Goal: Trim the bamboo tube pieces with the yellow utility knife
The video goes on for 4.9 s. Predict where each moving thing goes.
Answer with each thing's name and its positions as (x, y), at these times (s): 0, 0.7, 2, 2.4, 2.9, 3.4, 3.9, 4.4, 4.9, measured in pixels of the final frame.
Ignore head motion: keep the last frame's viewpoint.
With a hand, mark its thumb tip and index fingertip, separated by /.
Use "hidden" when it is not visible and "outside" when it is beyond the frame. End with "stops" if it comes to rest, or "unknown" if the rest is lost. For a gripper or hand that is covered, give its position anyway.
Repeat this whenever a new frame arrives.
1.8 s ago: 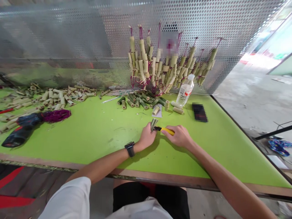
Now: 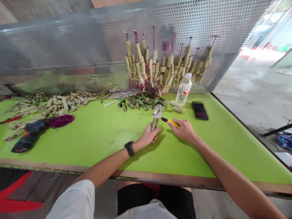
yellow utility knife: (171, 122) (169, 126) (173, 123) (167, 128) (176, 119) (166, 129) (176, 119) (167, 127) (178, 119)
short green bamboo tube: (155, 124) (155, 126) (155, 124) (154, 125) (156, 127) (154, 125) (156, 130) (153, 125) (156, 127)
left hand: (162, 127)/(157, 128) (161, 132)/(158, 132) (160, 127)/(156, 128) (160, 128)/(157, 128) (163, 129)/(158, 132) (160, 127)/(157, 128) (165, 132)/(160, 134) (160, 127)/(155, 126) (162, 129)/(157, 128)
right hand: (167, 122)/(172, 129) (166, 123)/(173, 132) (168, 122)/(174, 130) (163, 128)/(170, 135) (174, 115)/(178, 123) (162, 128)/(170, 135) (175, 115)/(179, 122) (163, 128)/(170, 134) (174, 116)/(178, 124)

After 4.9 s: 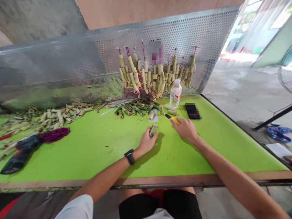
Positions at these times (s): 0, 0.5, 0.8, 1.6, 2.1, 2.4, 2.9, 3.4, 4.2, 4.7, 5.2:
yellow utility knife: (173, 120) (165, 128) (163, 129) (162, 130) (166, 126) (168, 123) (165, 129) (170, 121) (164, 130) (165, 127) (162, 129)
short green bamboo tube: (153, 130) (151, 127) (150, 127) (150, 128) (152, 128) (151, 128) (152, 129) (150, 127) (151, 128) (149, 125) (150, 127)
left hand: (159, 131)/(155, 130) (157, 127)/(153, 130) (155, 128)/(153, 129) (156, 128)/(153, 130) (157, 130)/(154, 134) (157, 128)/(153, 132) (157, 129)/(154, 133) (156, 127)/(153, 132) (157, 128)/(153, 132) (155, 125)/(151, 128) (156, 128)/(153, 131)
right hand: (169, 118)/(174, 125) (161, 128)/(169, 134) (159, 129)/(166, 136) (159, 130)/(166, 136) (163, 125)/(169, 132) (165, 123)/(172, 130) (160, 129)/(169, 136) (167, 120)/(173, 128) (159, 130)/(167, 136) (160, 127)/(167, 134) (159, 127)/(166, 134)

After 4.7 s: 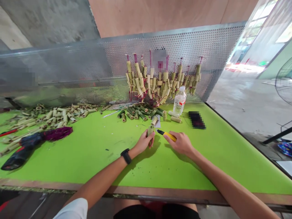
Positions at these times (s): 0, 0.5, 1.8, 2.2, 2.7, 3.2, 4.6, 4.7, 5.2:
yellow utility knife: (167, 135) (164, 137) (165, 137) (171, 130) (165, 138) (171, 128) (167, 136) (166, 136) (168, 133)
short green bamboo tube: (150, 131) (151, 134) (152, 134) (156, 139) (152, 135) (153, 135) (153, 134) (153, 135) (155, 139)
left hand: (157, 132)/(153, 135) (158, 135)/(154, 138) (159, 134)/(154, 137) (162, 142)/(159, 143) (159, 136)/(155, 139) (158, 136)/(157, 139) (158, 135)/(156, 138) (159, 135)/(156, 139) (161, 140)/(158, 142)
right hand: (162, 135)/(168, 143) (161, 135)/(167, 143) (161, 137)/(168, 144) (167, 129)/(173, 139) (161, 138)/(169, 145) (170, 127)/(175, 136) (163, 135)/(170, 142) (162, 136)/(169, 143) (165, 132)/(172, 140)

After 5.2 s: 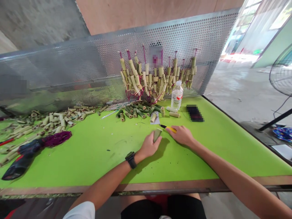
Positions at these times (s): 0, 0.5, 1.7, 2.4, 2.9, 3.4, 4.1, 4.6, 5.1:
short green bamboo tube: (156, 135) (152, 132) (154, 133) (153, 132) (152, 132) (152, 129) (153, 126) (155, 129) (155, 131)
left hand: (163, 136)/(159, 138) (157, 131)/(156, 134) (158, 133)/(157, 135) (158, 131)/(157, 135) (159, 131)/(157, 134) (158, 130)/(155, 133) (160, 131)/(156, 135) (161, 131)/(155, 130) (162, 132)/(157, 130)
right hand: (166, 127)/(173, 135) (162, 132)/(170, 138) (163, 133)/(171, 140) (163, 133)/(170, 139) (163, 131)/(171, 136) (162, 131)/(171, 138) (164, 124)/(171, 132) (163, 130)/(169, 135) (165, 135)/(168, 136)

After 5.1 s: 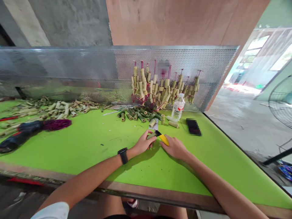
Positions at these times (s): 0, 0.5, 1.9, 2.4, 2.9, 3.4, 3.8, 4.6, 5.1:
yellow utility knife: (162, 137) (162, 139) (163, 141) (163, 142) (165, 137) (162, 142) (164, 142) (164, 142) (164, 146)
left hand: (158, 137)/(153, 135) (159, 135)/(153, 137) (155, 134)/(154, 134) (156, 135)/(155, 135) (153, 130)/(152, 135) (151, 128)/(151, 134) (154, 131)/(153, 135) (154, 134)/(152, 135) (155, 134)/(153, 135)
right hand: (160, 142)/(163, 143) (160, 143)/(163, 144) (155, 143)/(158, 142) (156, 143)/(158, 145) (161, 139)/(161, 139) (159, 142)/(158, 142) (161, 141)/(160, 144) (160, 144)/(158, 144) (160, 147)/(158, 147)

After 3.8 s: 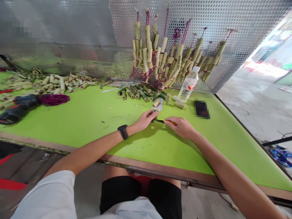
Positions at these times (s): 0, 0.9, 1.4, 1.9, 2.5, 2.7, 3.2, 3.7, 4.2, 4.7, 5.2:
right hand: (164, 122)/(163, 124) (164, 124)/(161, 125) (164, 127)/(161, 128) (165, 124)/(161, 123) (164, 128)/(162, 129) (164, 126)/(162, 119) (164, 126)/(161, 120) (165, 123)/(162, 118) (165, 126)/(161, 121) stops

